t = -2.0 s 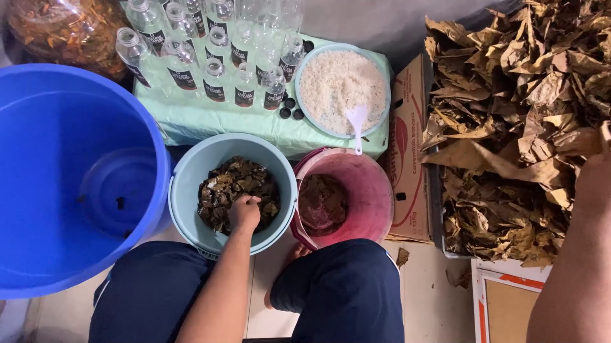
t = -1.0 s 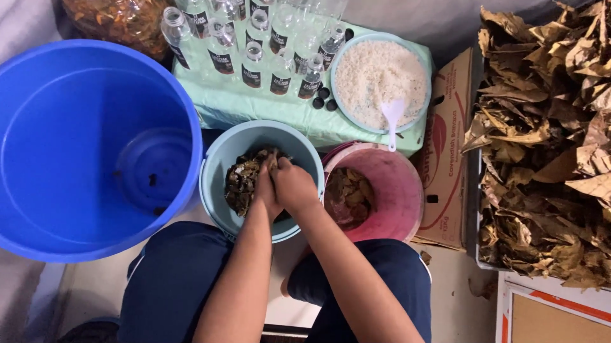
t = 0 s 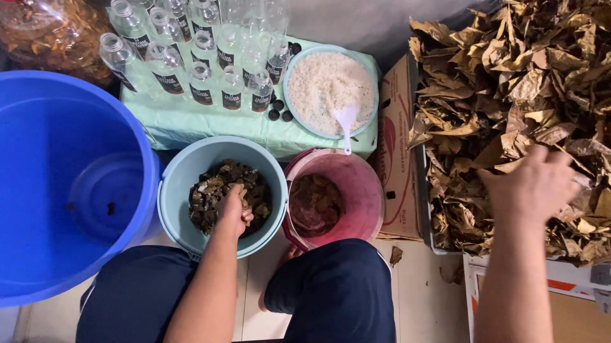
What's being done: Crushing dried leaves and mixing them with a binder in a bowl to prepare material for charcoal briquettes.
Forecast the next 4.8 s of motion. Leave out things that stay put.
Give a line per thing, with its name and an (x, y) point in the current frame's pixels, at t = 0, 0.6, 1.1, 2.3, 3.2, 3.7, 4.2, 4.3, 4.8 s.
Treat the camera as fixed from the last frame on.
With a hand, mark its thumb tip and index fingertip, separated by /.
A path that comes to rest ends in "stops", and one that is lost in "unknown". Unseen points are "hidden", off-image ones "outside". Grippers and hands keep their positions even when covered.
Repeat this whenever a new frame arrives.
pointed yellow-brown dried leaf: hidden (552, 138) (511, 141) (487, 142) (424, 142) (277, 178) (241, 188) (241, 182) (219, 173)
left hand: (239, 186)/(246, 191) (241, 191)/(247, 194) (244, 191)/(248, 196) (246, 190)/(250, 195) (248, 191)/(252, 194) (253, 185)/(256, 190) (227, 168)/(251, 169) (231, 164)/(251, 170) (230, 161)/(235, 170)
right hand: (476, 171)/(529, 162) (552, 152)/(564, 154) (514, 139)/(525, 138) (490, 142)/(500, 143) (433, 151)/(438, 144) (291, 182)/(290, 161) (240, 197)/(235, 180) (243, 192)/(242, 184) (232, 193)/(227, 190)

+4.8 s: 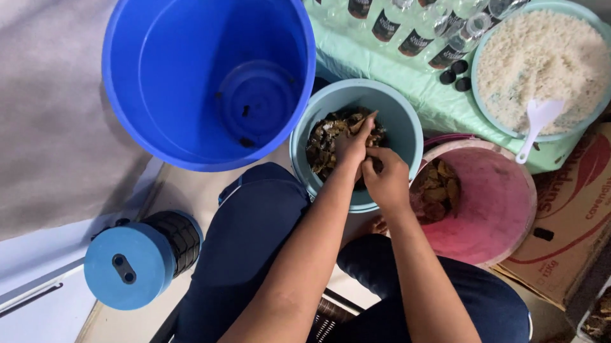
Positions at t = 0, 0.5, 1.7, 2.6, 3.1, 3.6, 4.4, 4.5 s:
left hand: (373, 121)/(369, 131) (376, 140)/(370, 129) (369, 132)/(377, 137) (398, 147)/(407, 156) (362, 121)/(381, 122) (387, 132)/(395, 140) (353, 152)/(346, 152) (353, 156)/(353, 161)
right hand: (372, 158)/(367, 151) (389, 151)/(385, 140) (394, 148)/(378, 161) (405, 144)/(396, 127) (385, 148)/(378, 113) (383, 143)/(377, 119) (370, 173)/(382, 155) (389, 174)/(394, 160)

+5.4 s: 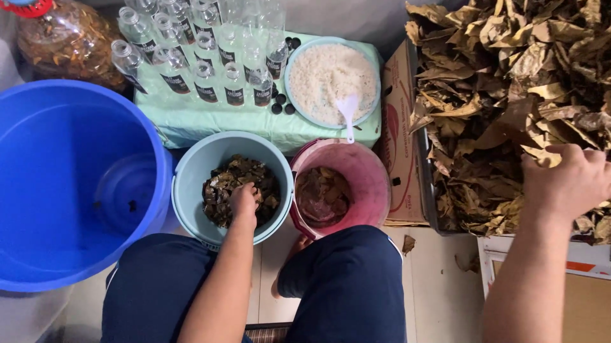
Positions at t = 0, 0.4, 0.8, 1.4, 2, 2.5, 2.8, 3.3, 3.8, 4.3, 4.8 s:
broad brown dried leaf: hidden hidden hidden (540, 118) (509, 115) (370, 113) (279, 146) (257, 190) hidden hidden hidden
long pale yellow dried leaf: hidden hidden hidden hidden hidden hidden hidden hidden (537, 124) (547, 113) (432, 130)
left hand: (249, 185)/(253, 184) (249, 185)/(252, 184) (250, 186)/(253, 184) (251, 185)/(255, 184) (252, 185)/(257, 184) (262, 164)/(274, 168) (256, 151)/(274, 150) (243, 189)/(239, 191) (247, 190)/(250, 204) (246, 192)/(249, 204) (247, 186)/(257, 197)
right hand: (534, 156)/(555, 148) (535, 156)/(556, 145) (523, 166)/(556, 148) (540, 133)/(543, 127) (518, 109)/(521, 102) (363, 130)/(358, 124) (262, 182)/(265, 177) (446, 137)/(455, 126) (585, 137)/(585, 141) (559, 146)/(566, 130) (429, 146)/(429, 134)

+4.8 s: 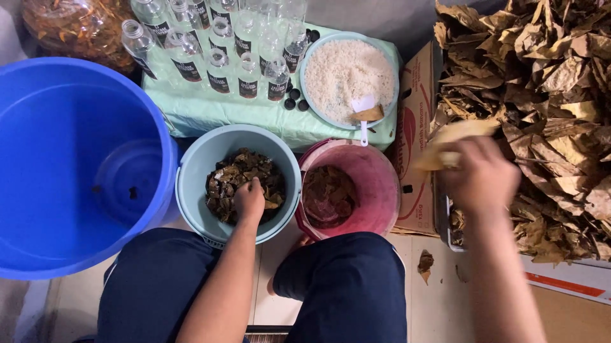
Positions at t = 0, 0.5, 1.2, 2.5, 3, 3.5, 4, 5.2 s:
long pale yellow dried leaf: (456, 141) (250, 159) (255, 206) hidden hidden hidden hidden hidden
small tan leaf strip: (368, 114) (368, 114) (368, 114) (259, 157) hidden hidden hidden hidden
left hand: (253, 180)/(262, 192) (244, 162)/(260, 166) (240, 176)/(243, 185) (229, 169)/(236, 179) (230, 173)/(245, 176) (251, 165)/(253, 166) (222, 166)/(221, 167) (229, 165)/(241, 162)
right hand: (451, 157)/(454, 144) (261, 179)/(256, 165) (400, 142)/(404, 140) (266, 166)/(263, 160) (250, 186)/(248, 183) (265, 166)/(261, 165) (243, 171)/(236, 166) (254, 163)/(253, 154)

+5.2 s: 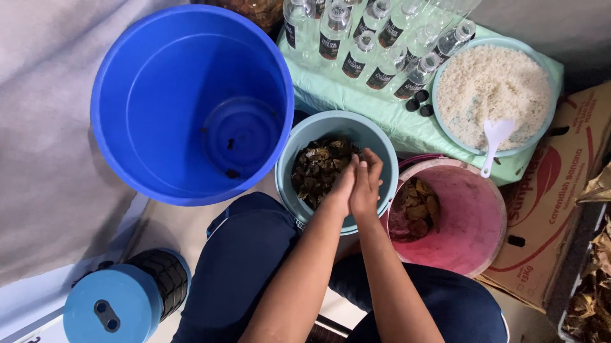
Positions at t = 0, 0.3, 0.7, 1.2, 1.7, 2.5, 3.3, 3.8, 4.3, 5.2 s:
dark brown dried leaf: hidden hidden hidden hidden hidden hidden hidden hidden outside (340, 182)
left hand: (331, 155)/(341, 155) (334, 156)/(343, 155) (326, 154)/(334, 152) (332, 156)/(338, 154) (324, 152)/(329, 150) (338, 164)/(338, 166) (358, 183)/(361, 181) (353, 183)/(358, 180) (355, 183)/(359, 180) (344, 167)/(339, 172)
right hand: (363, 164)/(363, 153) (365, 162)/(360, 149) (361, 161)/(356, 149) (353, 173)/(355, 152) (338, 166)/(336, 154) (351, 174)/(352, 179) outside outside outside (416, 209)/(416, 189)

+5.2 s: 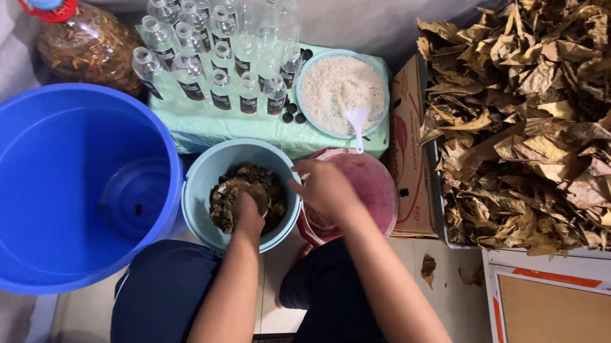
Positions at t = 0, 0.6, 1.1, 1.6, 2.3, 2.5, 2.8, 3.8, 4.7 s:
thin brown dried leaf: hidden (478, 154) (500, 145) (443, 142) (266, 179) (268, 186) hidden hidden hidden
left hand: (253, 182)/(253, 189) (246, 184)/(257, 198) (247, 187)/(250, 200) (258, 196)/(263, 189) (256, 158)/(272, 180) (261, 170)/(269, 184) (236, 172)/(247, 188) (246, 187)/(252, 182) (268, 169)/(277, 177)
right hand: (297, 187)/(295, 173) (497, 148)/(494, 139) (497, 151)/(509, 145) (450, 146)/(456, 141) (264, 186)/(265, 180) (266, 189)/(268, 183) (336, 150)/(341, 142) (464, 159)/(463, 155) (269, 180)/(269, 183)

